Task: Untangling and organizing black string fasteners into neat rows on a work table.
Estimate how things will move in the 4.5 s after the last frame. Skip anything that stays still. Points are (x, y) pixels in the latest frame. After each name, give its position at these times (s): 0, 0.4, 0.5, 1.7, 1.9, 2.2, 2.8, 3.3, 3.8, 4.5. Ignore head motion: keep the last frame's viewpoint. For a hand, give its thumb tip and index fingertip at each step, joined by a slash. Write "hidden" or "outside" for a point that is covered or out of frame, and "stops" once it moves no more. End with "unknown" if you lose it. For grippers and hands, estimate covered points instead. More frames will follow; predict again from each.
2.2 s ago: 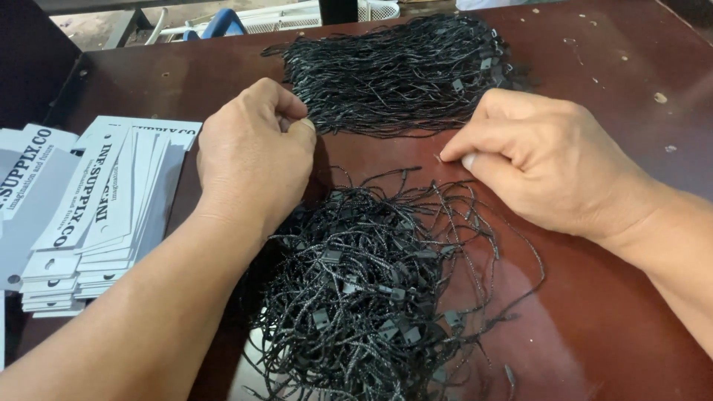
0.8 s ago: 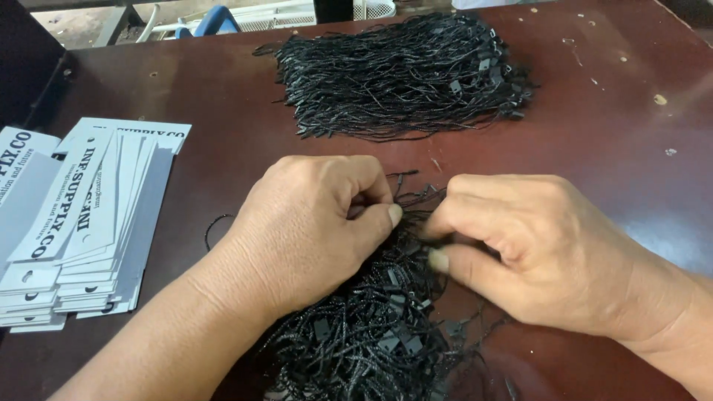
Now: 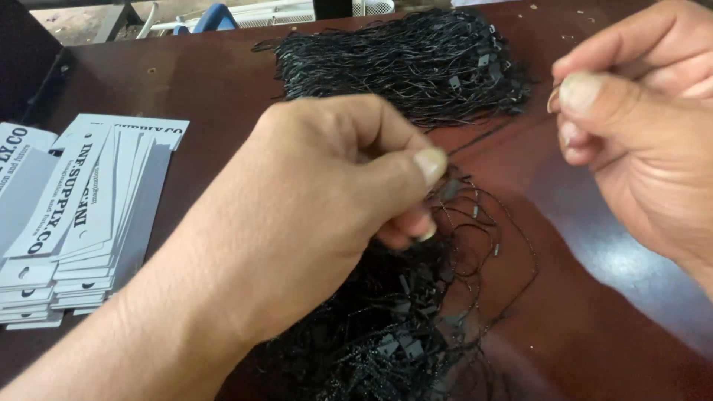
black string fastener: (490, 134) (438, 163) (439, 173) (404, 146) (407, 145) (409, 131) (401, 128) (391, 130) hidden hidden
left hand: (431, 160)/(435, 190) (354, 162)/(357, 202) (340, 170)/(336, 224) (294, 153)/(290, 166) (298, 153)/(290, 167) (309, 133)/(293, 144) (287, 122)/(295, 128) (285, 128)/(297, 135) (279, 125)/(295, 134) (280, 124)/(297, 134)
right hand: (565, 84)/(574, 68) (536, 166)/(530, 152) (536, 170)/(534, 157) (525, 142)/(517, 152) (520, 136)/(516, 146) (510, 114)/(516, 127) (524, 105)/(498, 96) (473, 130)/(427, 122) (475, 202)/(467, 195) (449, 251)/(463, 247)

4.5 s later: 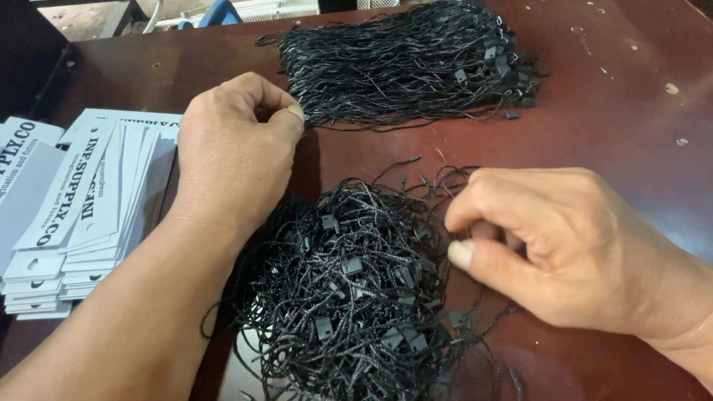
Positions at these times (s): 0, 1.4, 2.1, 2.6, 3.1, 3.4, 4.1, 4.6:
tangled pile of black string fasteners: (351, 292) (351, 292) (403, 302) (385, 296) (427, 294) (371, 290) (332, 289) (332, 289)
black string fastener: hidden (501, 150) (529, 127) (549, 139) (546, 143) (571, 146) (544, 126) (473, 134)
left hand: (283, 117)/(299, 128) (526, 172)/(530, 145) (395, 223)/(394, 199) (298, 251)/(333, 231) (467, 285)/(385, 222) (299, 273)/(320, 289) (538, 186)/(546, 228) (316, 145)/(334, 202)
right hand: (452, 244)/(466, 241) (510, 124)/(517, 120) (619, 54)/(620, 55) (666, 94)/(670, 78) (648, 91)/(645, 86) (705, 96)/(709, 78) (669, 54)/(661, 49) (622, 105)/(629, 86)

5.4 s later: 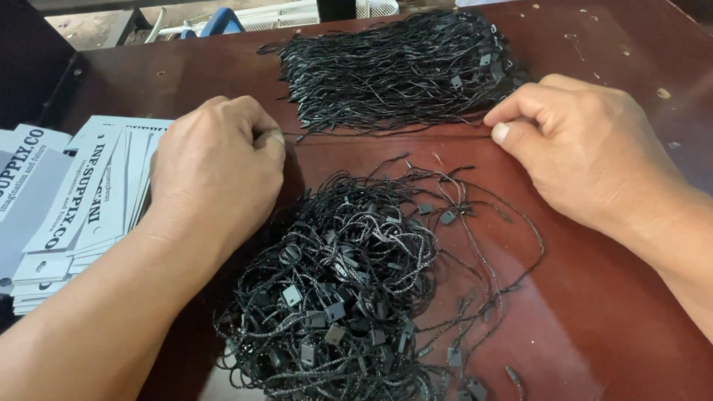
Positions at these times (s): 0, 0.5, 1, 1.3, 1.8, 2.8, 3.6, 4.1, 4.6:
black string fastener: (390, 134) (399, 129) (405, 125) hidden hidden hidden hidden hidden hidden
black string fastener: hidden hidden hidden hidden hidden hidden (462, 253) (460, 258) (479, 243)
left hand: (264, 137)/(274, 153) (277, 126)/(284, 140) (255, 130)/(277, 115) (348, 158)/(340, 162) (344, 161)/(329, 137) (298, 116)/(299, 144) (293, 122)/(293, 145) (293, 124)/(295, 145) (296, 141)/(294, 157)
right hand: (507, 128)/(492, 129) (510, 103)/(521, 114) (533, 97)/(528, 104) (478, 138)/(457, 128) (496, 128)/(482, 114) (432, 216)/(429, 215) (429, 187)/(457, 199) (435, 194)/(466, 204) (457, 174)/(468, 189)

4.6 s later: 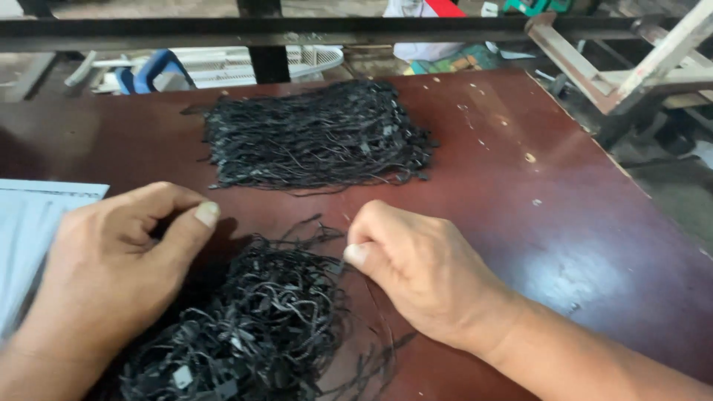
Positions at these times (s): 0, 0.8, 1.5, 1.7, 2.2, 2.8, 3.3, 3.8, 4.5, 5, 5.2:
tangled pile of black string fasteners: (243, 332) (243, 332) (243, 332) (243, 332) (243, 332) (243, 332) (243, 332) (243, 332) (243, 332) (349, 366) (244, 348)
black string fastener: (373, 306) (373, 292) (358, 300) (361, 307) (361, 274) (366, 251) (378, 175) (398, 230) (394, 236) (390, 238) (352, 209)
left hand: (208, 211)/(209, 224) (204, 202)/(210, 215) (201, 207)/(207, 217) (205, 208)/(207, 223) (207, 209)/(213, 215) (338, 266)/(342, 174) (320, 208)/(326, 219) (272, 186)/(264, 198) (267, 194)/(261, 229) (355, 314)/(305, 342) (280, 233)/(280, 253)
right hand: (351, 244)/(366, 254) (381, 245)/(360, 238) (366, 240)/(350, 247) (368, 239)/(350, 247) (371, 239)/(356, 234) (375, 246)/(358, 230) (433, 155)/(436, 134) (448, 182)/(451, 171) (421, 168)/(421, 160) (420, 175)/(416, 169) (422, 177)/(415, 174)

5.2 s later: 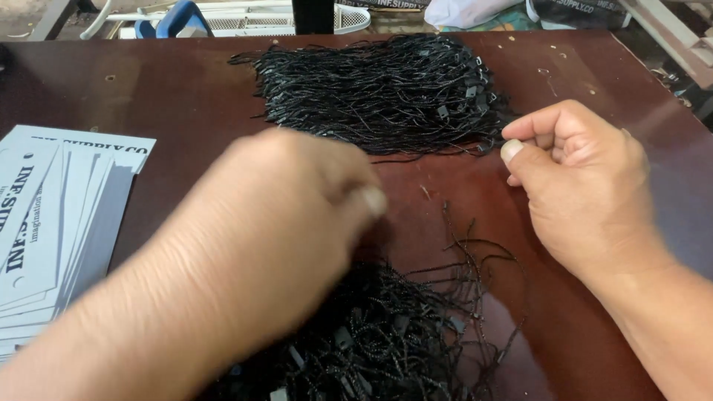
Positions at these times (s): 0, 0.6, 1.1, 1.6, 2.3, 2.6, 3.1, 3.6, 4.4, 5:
tangled pile of black string fasteners: (362, 340) (362, 340) (362, 340) (368, 311) (380, 316) (380, 316) (380, 316) (384, 322) (382, 325) (382, 318)
black string fastener: (440, 178) (396, 157) (382, 151) hidden hidden hidden hidden hidden hidden hidden
black string fastener: hidden hidden hidden hidden hidden (408, 228) (412, 210) (420, 202) (413, 195) (427, 201)
left hand: (368, 201)/(364, 224) (301, 167)/(297, 178) (253, 135)/(275, 124) (261, 132)/(295, 122) (335, 155)/(356, 161) (354, 174)/(374, 189) (399, 199)/(397, 204) (428, 213)/(412, 194) (411, 192)/(404, 215) (397, 220)/(378, 243)
right hand: (516, 147)/(507, 142) (487, 145)/(491, 143) (418, 207)/(402, 198) (424, 216)/(421, 220) (419, 230)/(407, 219) (417, 222)/(425, 227) (414, 212)/(404, 204) (416, 181)/(433, 192) (425, 200)/(422, 171) (445, 186)/(447, 185)

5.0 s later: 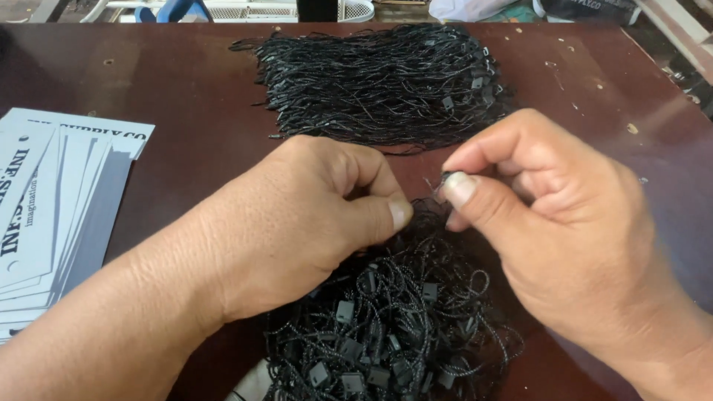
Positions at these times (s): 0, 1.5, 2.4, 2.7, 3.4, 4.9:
black string fastener: (432, 195) (467, 183) (476, 181) (460, 151) (462, 178) (418, 152)
left hand: (402, 214)/(383, 236) (377, 219)/(376, 252) (387, 243)/(367, 246) (351, 196)/(349, 193) (376, 146)/(371, 168) (298, 153)/(315, 158)
right hand: (451, 180)/(453, 179) (546, 145)/(544, 141) (569, 140)/(571, 129) (584, 137)/(575, 124) (550, 136)/(541, 137) (545, 141)/(531, 154)

